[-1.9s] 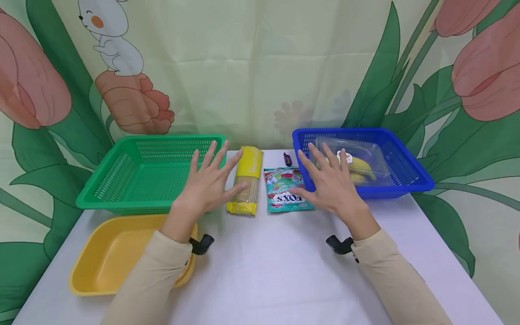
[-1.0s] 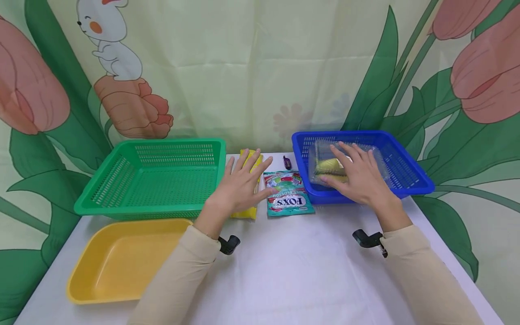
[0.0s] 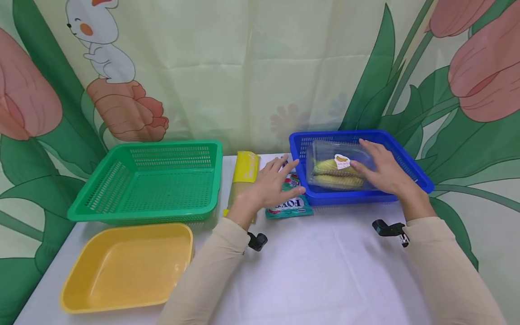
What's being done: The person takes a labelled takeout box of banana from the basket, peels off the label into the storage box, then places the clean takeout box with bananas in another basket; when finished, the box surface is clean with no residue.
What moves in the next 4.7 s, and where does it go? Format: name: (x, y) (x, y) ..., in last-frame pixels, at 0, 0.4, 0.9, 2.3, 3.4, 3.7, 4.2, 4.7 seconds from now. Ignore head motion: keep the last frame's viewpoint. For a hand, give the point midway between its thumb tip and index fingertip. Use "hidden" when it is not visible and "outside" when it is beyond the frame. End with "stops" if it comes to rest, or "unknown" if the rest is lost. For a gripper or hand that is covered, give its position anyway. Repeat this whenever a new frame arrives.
clear plastic takeout box of bananas: (344, 166) (344, 166) (345, 165) (352, 162) (347, 149) (332, 151) (316, 159) (295, 169)
white label with banana picture: (342, 162) (342, 162) (342, 161) (340, 159) (336, 146) (320, 150) (305, 157) (284, 168)
left hand: (304, 174) (312, 176) (313, 178) (312, 180) (294, 169) (290, 167) (269, 161) (247, 172)
right hand: (360, 151) (371, 150) (374, 150) (387, 141) (388, 130) (378, 131) (356, 138) (336, 152)

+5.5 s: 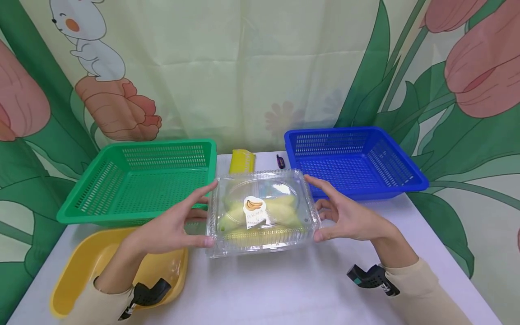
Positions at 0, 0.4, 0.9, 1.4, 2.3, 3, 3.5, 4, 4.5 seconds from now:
clear plastic takeout box of bananas: (261, 212) (258, 231) (262, 243) stops
white label with banana picture: (255, 211) (251, 229) (256, 242) (257, 244) (255, 243) (256, 243) (256, 243) (257, 243) (249, 233)
left hand: (217, 213) (215, 229) (220, 241) (225, 243) (224, 239) (233, 233) (256, 239) (266, 252) (265, 258)
right hand: (313, 208) (309, 225) (313, 233) (312, 236) (291, 240) stops

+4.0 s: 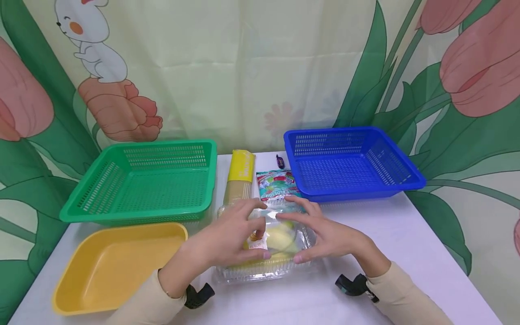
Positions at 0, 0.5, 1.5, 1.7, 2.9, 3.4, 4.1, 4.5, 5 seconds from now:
white label with banana picture: (258, 240) (250, 230) (234, 210) (230, 205) (175, 215) (151, 224) (136, 245) (138, 251) (140, 255)
left hand: (266, 249) (265, 254) (239, 217) (225, 210) (171, 226) (146, 236) (132, 256) (135, 263) (141, 266)

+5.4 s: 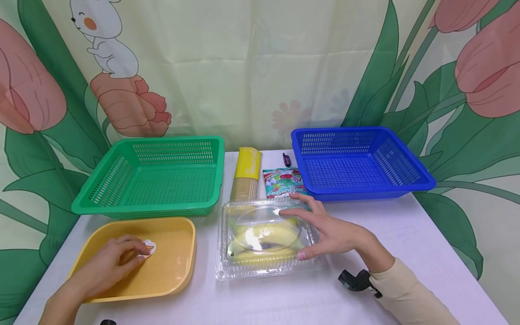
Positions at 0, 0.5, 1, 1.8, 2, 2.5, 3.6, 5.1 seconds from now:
clear plastic takeout box of bananas: (266, 237) (265, 238) (265, 239) (266, 238) (266, 238) (266, 238) (266, 237) (236, 191)
left hand: (149, 261) (150, 259) (151, 250) (199, 228) (208, 229) (227, 235) (237, 248) (195, 204)
right hand: (292, 236) (292, 236) (292, 236) (292, 236) (292, 236) (292, 236) (302, 238) (279, 197)

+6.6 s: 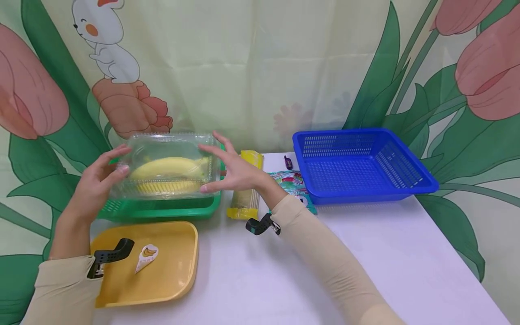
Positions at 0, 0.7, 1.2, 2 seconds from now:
clear plastic takeout box of bananas: (168, 166) (169, 178) (167, 183) (171, 186)
left hand: (129, 160) (144, 175) (138, 176) (152, 191)
right hand: (200, 166) (195, 176) (197, 183) unknown

